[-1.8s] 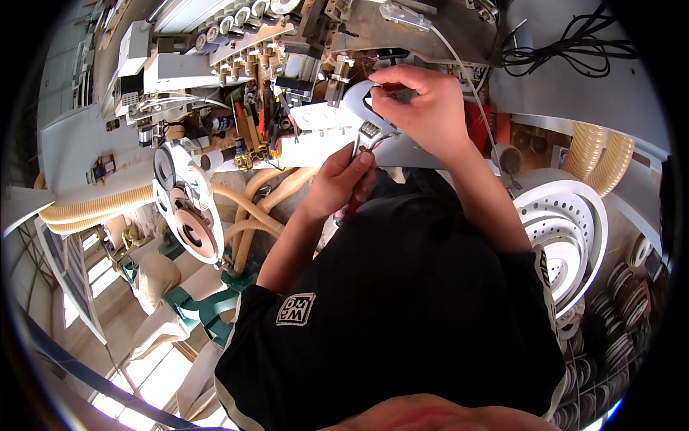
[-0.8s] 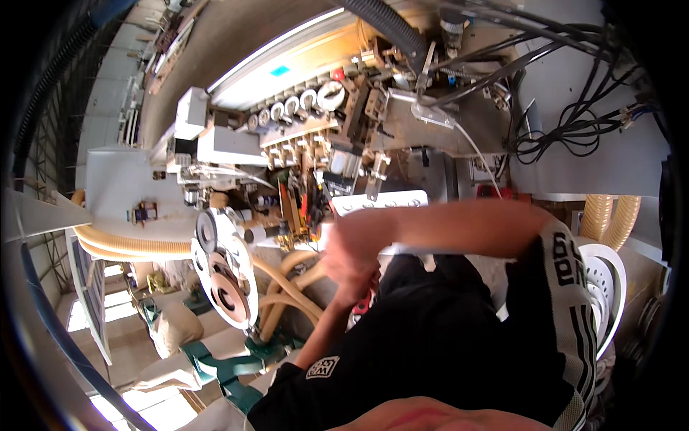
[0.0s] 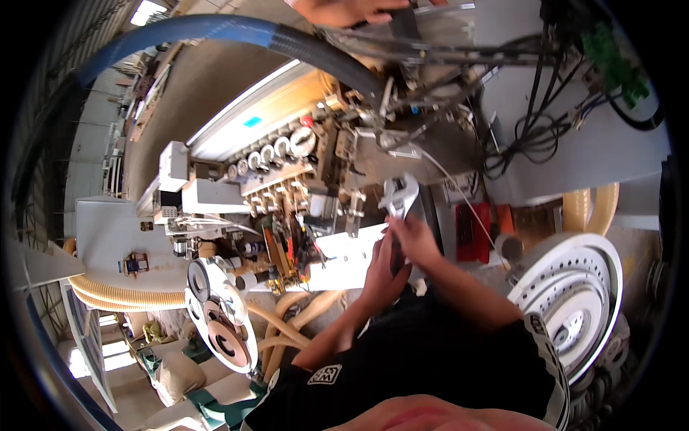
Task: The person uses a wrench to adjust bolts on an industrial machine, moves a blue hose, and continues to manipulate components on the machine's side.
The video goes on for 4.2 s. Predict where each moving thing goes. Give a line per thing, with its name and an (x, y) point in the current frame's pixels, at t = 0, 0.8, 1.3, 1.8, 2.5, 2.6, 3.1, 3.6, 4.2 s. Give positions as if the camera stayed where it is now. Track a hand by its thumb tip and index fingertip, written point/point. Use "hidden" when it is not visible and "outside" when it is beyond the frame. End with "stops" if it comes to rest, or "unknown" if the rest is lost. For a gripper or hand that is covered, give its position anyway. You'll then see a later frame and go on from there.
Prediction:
adjustable wrench with red handle: (397, 228) (454, 167) (457, 131) (459, 113) (411, 143) (408, 145) (456, 132) (424, 143) (458, 129)
left hand: (408, 266)/(391, 232) (343, 191)/(338, 174) (343, 192)/(339, 176) stops
right hand: (389, 223)/(392, 226) (438, 135)/(442, 159) (433, 101)/(443, 123) (433, 89)/(447, 108) (406, 105)/(406, 113) (406, 109)/(409, 117) (428, 103)/(437, 116) (409, 103)/(412, 112) (432, 100)/(444, 118)

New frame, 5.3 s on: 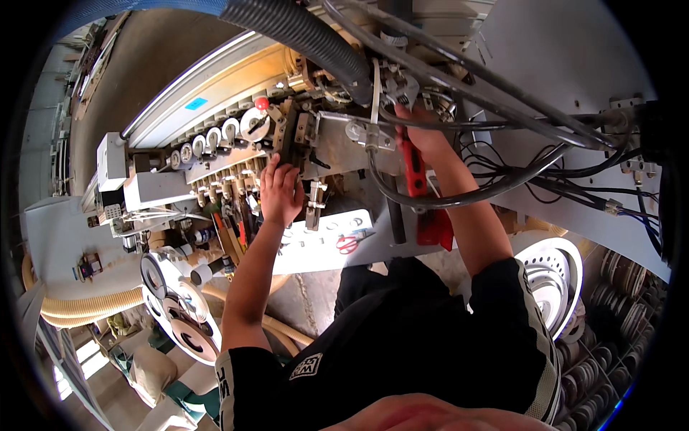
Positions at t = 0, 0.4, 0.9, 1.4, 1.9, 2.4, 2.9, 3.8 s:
adjustable wrench with red handle: (409, 142) (428, 145) (442, 163) (454, 159) (444, 127) (449, 106) (444, 102) (367, 129)
left hand: (299, 183)/(297, 169) (299, 184)/(298, 169) (358, 80)/(360, 47) (381, 58)/(367, 18) (420, 5)/outside outside (413, 3)/outside (418, 4)/outside
right hand: (396, 106)/(401, 122) (415, 108)/(422, 125) (425, 118)/(426, 128) (429, 107)/(428, 115) (418, 91)/(432, 112) (414, 83)/(431, 96) (416, 83)/(434, 95) (373, 89)/(373, 97)

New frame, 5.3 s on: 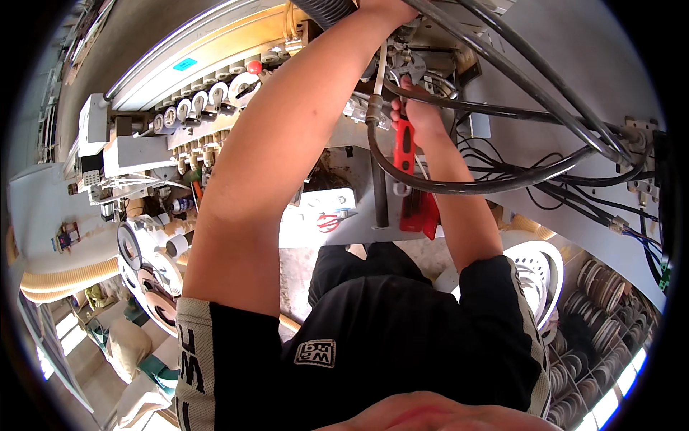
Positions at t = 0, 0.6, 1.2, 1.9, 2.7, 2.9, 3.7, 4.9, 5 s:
adjustable wrench with red handle: (405, 121) (408, 110) (392, 102) (403, 116) (447, 89) (450, 86) (432, 94) (364, 98) (381, 105)
right hand: (406, 75)/(399, 93) (402, 63)/(397, 82) (396, 58)/(386, 80) (402, 71)/(394, 89) (418, 55)/(432, 77) (428, 52)/(437, 78) (408, 51)/(419, 81) (388, 58)/(373, 71) (395, 62)/(384, 76)

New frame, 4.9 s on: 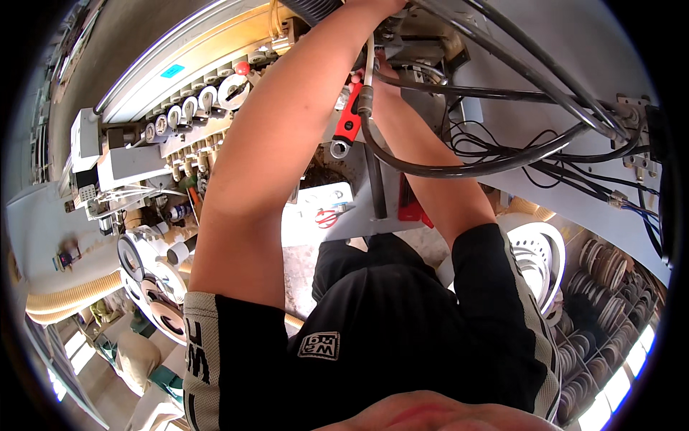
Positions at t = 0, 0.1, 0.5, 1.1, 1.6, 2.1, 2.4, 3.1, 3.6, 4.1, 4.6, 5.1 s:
adjustable wrench with red handle: (357, 93) (375, 98) (372, 100) (393, 119) (443, 79) (439, 80) (426, 85) (419, 117) (449, 81) (443, 75) (378, 99) (381, 106)
right hand: (380, 52)/(365, 65) (387, 55)/(376, 69) (380, 59)/(373, 74) (389, 79)/(385, 95) (415, 49)/(428, 71) (409, 49)/(422, 69) (405, 53)/(412, 71) (403, 78)/(404, 94) (418, 50)/(431, 69) (412, 44)/(425, 65) (376, 59)/(373, 74) (376, 78)/(372, 88)

